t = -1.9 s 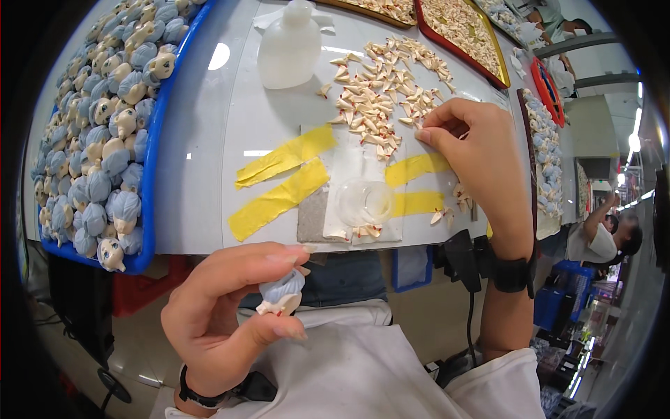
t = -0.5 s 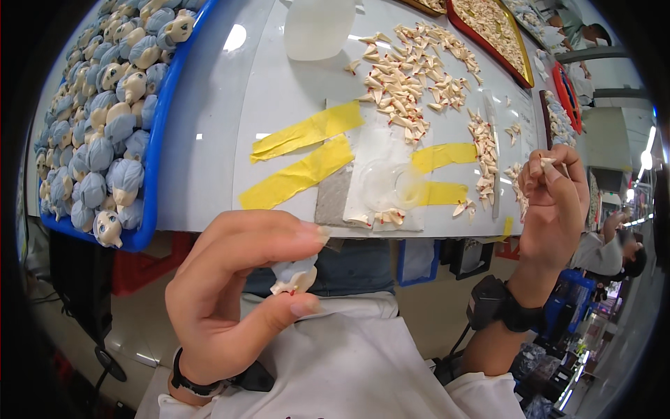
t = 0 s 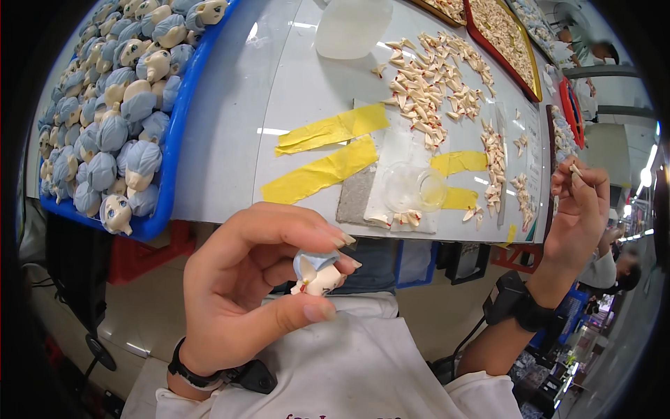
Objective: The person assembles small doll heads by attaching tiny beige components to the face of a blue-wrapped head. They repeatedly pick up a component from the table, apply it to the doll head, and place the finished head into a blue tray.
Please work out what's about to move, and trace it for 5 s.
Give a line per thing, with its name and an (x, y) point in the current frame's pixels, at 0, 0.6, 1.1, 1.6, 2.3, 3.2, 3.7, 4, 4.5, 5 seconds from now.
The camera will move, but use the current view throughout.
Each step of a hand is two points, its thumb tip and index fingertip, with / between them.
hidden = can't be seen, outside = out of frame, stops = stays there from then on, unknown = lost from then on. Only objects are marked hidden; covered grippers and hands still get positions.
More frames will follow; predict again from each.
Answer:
blue-haired doll head: (318, 273) (311, 270) (277, 265) (279, 298) (258, 284) (306, 339) (197, 280) (149, 253) (176, 257) (223, 284)
tiny beige doll ear: (575, 170) (519, 182) hidden hidden hidden hidden hidden hidden hidden hidden
left hand: (350, 311)/(315, 231) (343, 313)/(304, 232) (293, 304)/(269, 225) (304, 340)/(264, 249) (274, 318)/(245, 241) (324, 371)/(290, 288) (185, 329)/(180, 215) (136, 312)/(134, 187) (167, 319)/(161, 179) (220, 332)/(204, 222)
right hand: (580, 176)/(580, 169) (549, 181)/(550, 176) (505, 245)/(510, 235) (319, 229)/(319, 218) (380, 246)/(376, 241) (416, 284)/(418, 281) (437, 289)/(440, 287) (432, 280)/(437, 279) (429, 286)/(432, 286) (428, 284)/(432, 284)

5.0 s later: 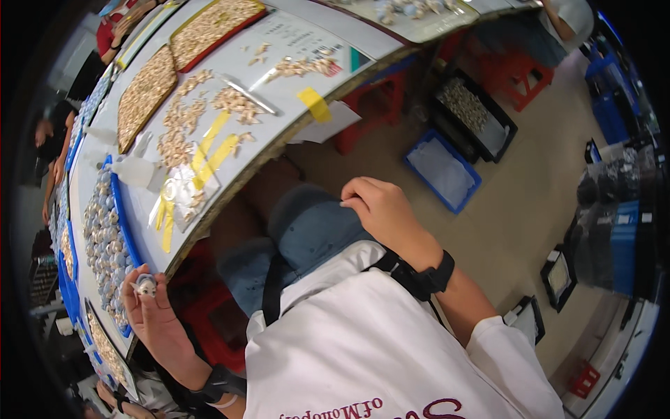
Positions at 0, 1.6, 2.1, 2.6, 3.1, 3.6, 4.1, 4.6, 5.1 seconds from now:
blue-haired doll head: (146, 285) (152, 243) (173, 238) outside outside hidden hidden hidden hidden
blue-haired doll head: hidden hidden hidden hidden hidden hidden (106, 277) (129, 279) (152, 256)
tiny beige doll ear: hidden (162, 232) (175, 233) hidden hidden hidden hidden hidden hidden
tiny beige doll ear: hidden hidden hidden hidden hidden hidden (303, 30) (193, 116) (182, 189)
left hand: (141, 296)/(134, 270) (142, 248)/(161, 231) (174, 252)/(176, 230) (161, 254)/(143, 247) (112, 297)/(100, 291) (107, 281)/(106, 276) (103, 284)/(104, 281) (127, 294)/(130, 277) (152, 273)/(153, 247)
right hand: (349, 200)/(352, 197) (164, 233)/(160, 218) (192, 233)/(165, 216) (350, 1)/outside (331, 12)/(321, 2) (299, 30)/(300, 25) (301, 29)/(299, 20) (193, 112)/(188, 105) (185, 172)/(170, 171)

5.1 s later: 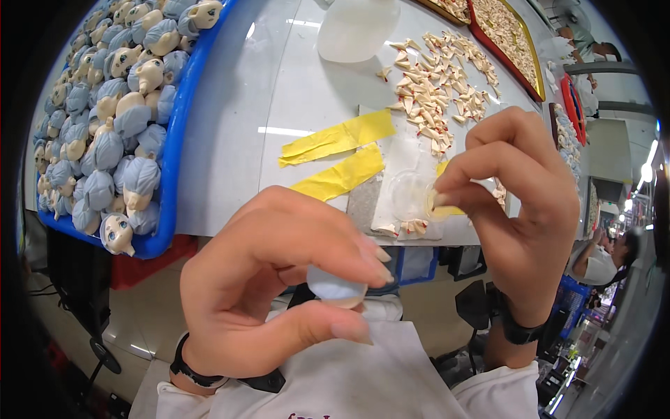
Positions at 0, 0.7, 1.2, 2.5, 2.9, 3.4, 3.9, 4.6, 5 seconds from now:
blue-haired doll head: (337, 285) (385, 282) (411, 321) (346, 281) (324, 284) (329, 309) (318, 300) (374, 308) (370, 300)
tiny beige doll ear: (433, 199) (488, 304) (428, 337) (349, 298) (323, 300) (319, 317) (328, 314) (343, 310) (342, 309)
tiny beige doll ear: hidden hidden hidden (462, 127) (537, 119) (525, 197) (449, 203) (400, 304) (387, 294)
left hand: (374, 360)/(336, 250) (401, 323)/(392, 241) (413, 353)/(416, 300) (365, 317)/(355, 252) (366, 322)/(310, 250) (349, 354)/(334, 282) (355, 374)/(319, 357) (392, 378)/(363, 264) (396, 359)/(348, 257)
right hand: (464, 198)/(470, 181) (473, 325)/(512, 285) (418, 338)/(456, 318) (480, 128)/(481, 121) (545, 130)/(546, 115) (527, 204)/(544, 191) (470, 205)/(473, 202) (397, 307)/(428, 294) (401, 292)/(423, 291)

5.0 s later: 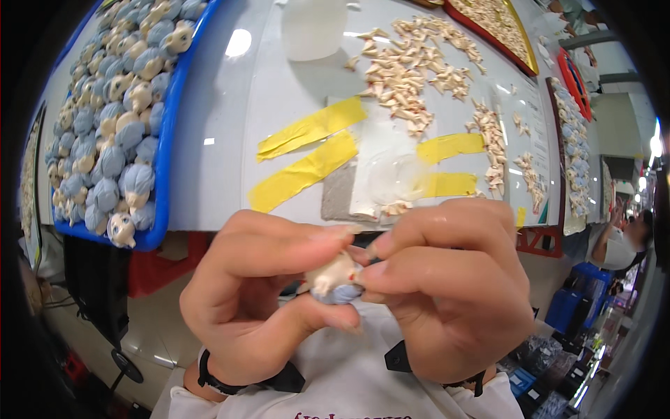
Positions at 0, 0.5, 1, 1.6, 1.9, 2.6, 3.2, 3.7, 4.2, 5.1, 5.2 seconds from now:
blue-haired doll head: (335, 280) (575, 177) (579, 177) hidden hidden hidden hidden hidden hidden hidden hidden
blue-haired doll head: hidden hidden hidden hidden hidden (95, 67) (145, 309) (299, 277) (314, 270) (346, 268) (346, 270)
tiny beige doll ear: hidden hidden hidden hidden hidden hidden hidden hidden (476, 158) (434, 228) (437, 251)
left hand: (364, 343)/(310, 237) (282, 297)/(225, 230) unknown
right hand: (378, 275)/(389, 270) (568, 188)/(566, 164) (577, 179)/(579, 164) (536, 142)/(541, 137) (540, 138)/(544, 131) (539, 138)/(540, 129) (569, 170)/(570, 152) (525, 196)/(528, 187) (489, 164)/(496, 146) (438, 223)/(461, 206) (432, 250)/(462, 233)

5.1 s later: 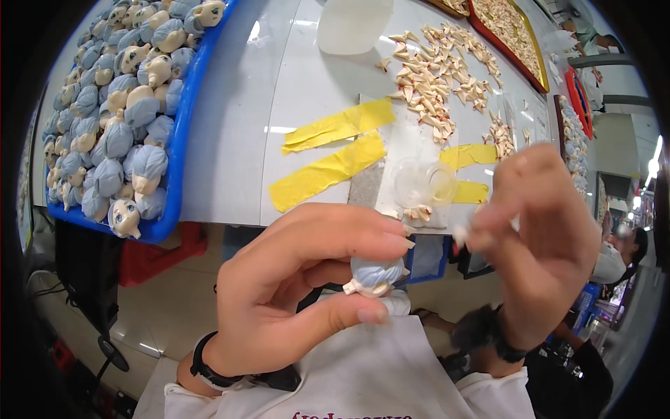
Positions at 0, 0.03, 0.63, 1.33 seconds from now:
blue-haired doll head: (376, 272) (377, 274) (396, 311) (315, 278)
tiny beige doll ear: (460, 237) (462, 258) (413, 316) (339, 287)
left hand: (393, 324)/(382, 241) (396, 325)/(383, 239) (392, 317)/(398, 277) (348, 302)/(321, 243)
right hand: (461, 232)/(487, 218) (457, 257)/(488, 244) (412, 284)/(432, 304) (467, 81)/(460, 67)

